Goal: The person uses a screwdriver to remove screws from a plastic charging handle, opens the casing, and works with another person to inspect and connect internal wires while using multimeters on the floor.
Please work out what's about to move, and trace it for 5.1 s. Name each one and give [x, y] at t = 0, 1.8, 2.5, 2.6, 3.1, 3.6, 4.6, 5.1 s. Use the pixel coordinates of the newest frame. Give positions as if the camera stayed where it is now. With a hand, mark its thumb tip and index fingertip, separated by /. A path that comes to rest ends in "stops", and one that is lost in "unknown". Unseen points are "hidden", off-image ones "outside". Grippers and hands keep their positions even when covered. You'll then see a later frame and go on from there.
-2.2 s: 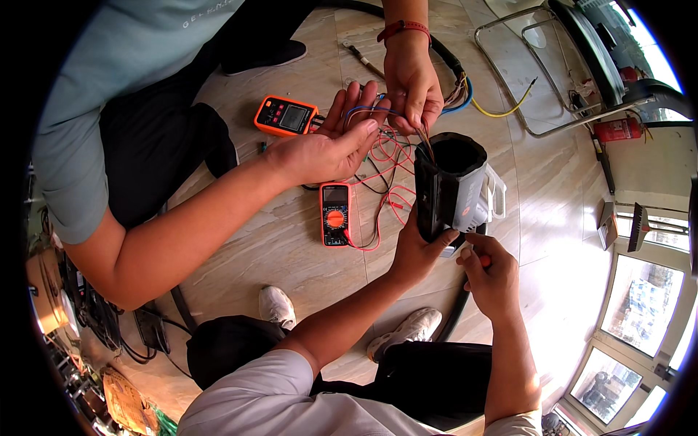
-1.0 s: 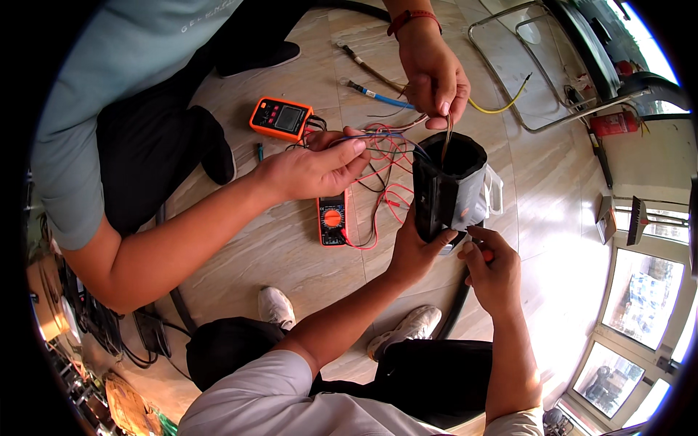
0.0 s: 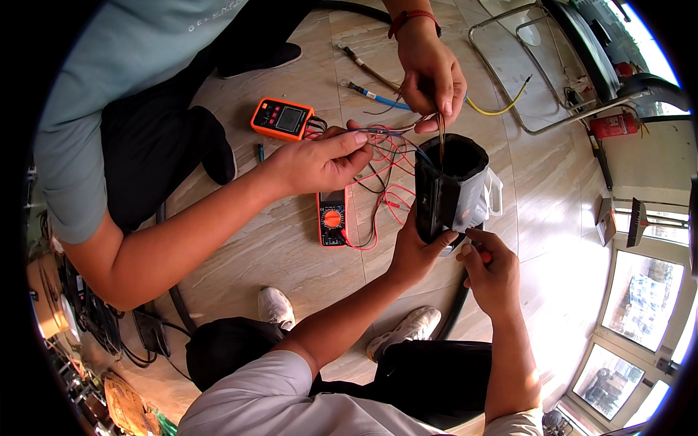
black and grey charging handle casing: [450, 187] [453, 189] [450, 191] [450, 192] [452, 191] [449, 189] [451, 190] [441, 207]
orange and black screwdriver: [484, 257] [535, 146] [481, 152] [473, 152] [469, 125] [464, 116] [527, 101] [501, 163]
thin yellow wire: [442, 140] [442, 140] [442, 140] [442, 140] [442, 140] [442, 140] [442, 140] [458, 141]
right hand: [465, 247]/[468, 234] [615, 146]/[588, 143] [535, 148]/[523, 150] [526, 142]/[516, 147] [517, 101]/[498, 114] [505, 96]/[486, 107] [581, 97]/[566, 95] [407, 116]/[420, 109]

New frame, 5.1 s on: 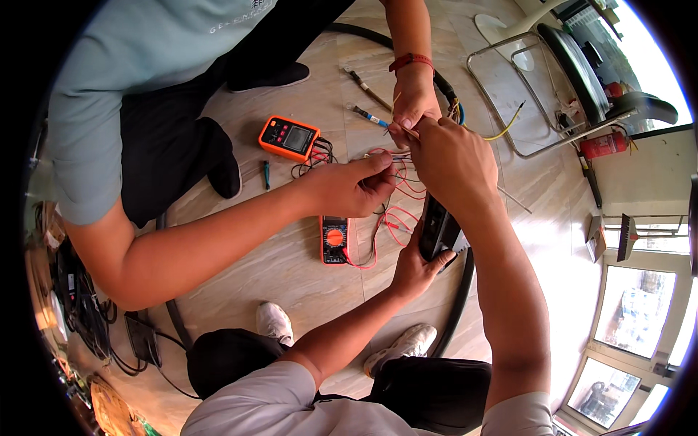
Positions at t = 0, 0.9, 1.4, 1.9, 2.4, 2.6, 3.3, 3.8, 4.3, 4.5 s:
black and grey charging handle casing: [441, 227] [441, 209] [436, 208] [429, 201] [443, 203] [437, 193] [412, 186] [396, 184] [402, 185] [396, 180]
orange and black screwdriver: [497, 186] [495, 226] [490, 232] [487, 235] [491, 222] [484, 229] [440, 211] [431, 209] [441, 203] [434, 209]
thin yellow wire: [451, 165] [490, 171] [488, 176] [484, 171] [480, 165] [468, 168] [422, 186] [412, 184] [432, 192] [422, 188]
left hand: [453, 251]/[435, 221] [443, 249]/[424, 213] [438, 244]/[417, 208] [376, 283]/[353, 245] [416, 209]/[400, 242] [431, 206]/[427, 188] [419, 221]/[401, 191] [401, 195]/[403, 192] [395, 193]/[399, 190] [399, 186]/[401, 182]
right hand: [415, 143]/[426, 137] [505, 155]/[491, 155] [506, 160]/[489, 163] [473, 171]/[468, 193] [471, 165]/[470, 190] [453, 184]/[458, 206] [418, 211]/[424, 219] [403, 211]/[413, 222] [407, 205]/[403, 215] [393, 207]/[392, 216]

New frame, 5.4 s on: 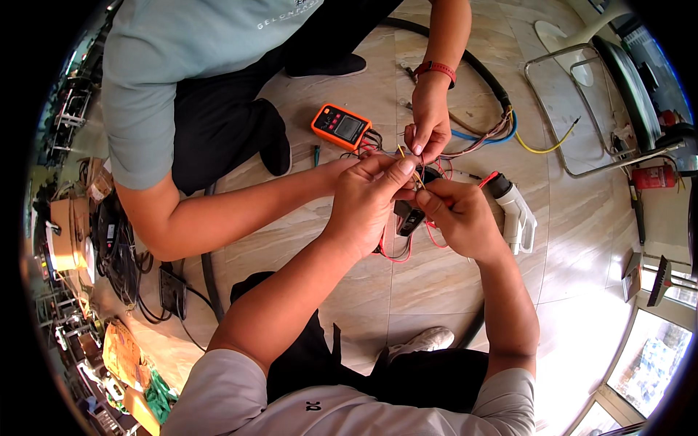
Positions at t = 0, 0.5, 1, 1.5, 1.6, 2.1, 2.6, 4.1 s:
black and grey charging handle casing: [417, 205] [418, 204] [416, 200] [420, 200] [423, 186] [425, 185] [427, 190] [427, 199]
thin yellow wire: [412, 169] [414, 166] [432, 174] [430, 172] [428, 175] [417, 183] [421, 185] [463, 162]
left hand: [406, 158]/[413, 165] [408, 161]/[417, 162] [332, 132]/[362, 200] [409, 186]/[412, 185] [418, 198]/[421, 194] [408, 195]/[413, 191] [410, 198]/[415, 196] [436, 245]/[438, 244]
right hand: [420, 196]/[421, 207] [422, 192]/[417, 202] [428, 189]/[424, 203] [426, 192]/[425, 205] [425, 193]/[425, 206] [413, 209]/[415, 218] [413, 216]/[416, 223] [450, 188]/[442, 206]

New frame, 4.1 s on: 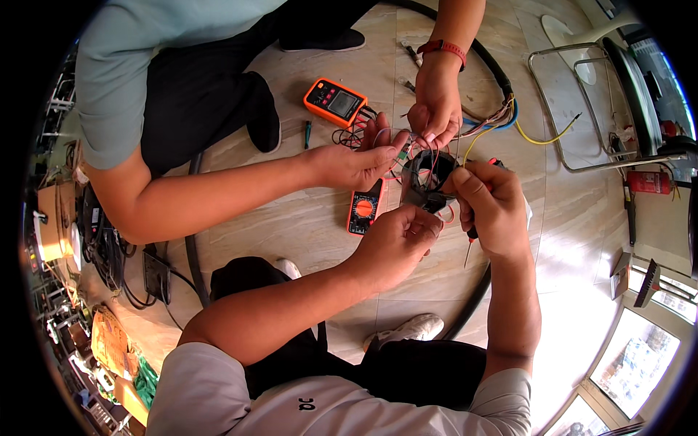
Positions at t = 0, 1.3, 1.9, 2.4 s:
left hand: [436, 232]/[438, 231] [432, 215]/[435, 216] [439, 226]/[440, 228] [439, 241]/[442, 238]

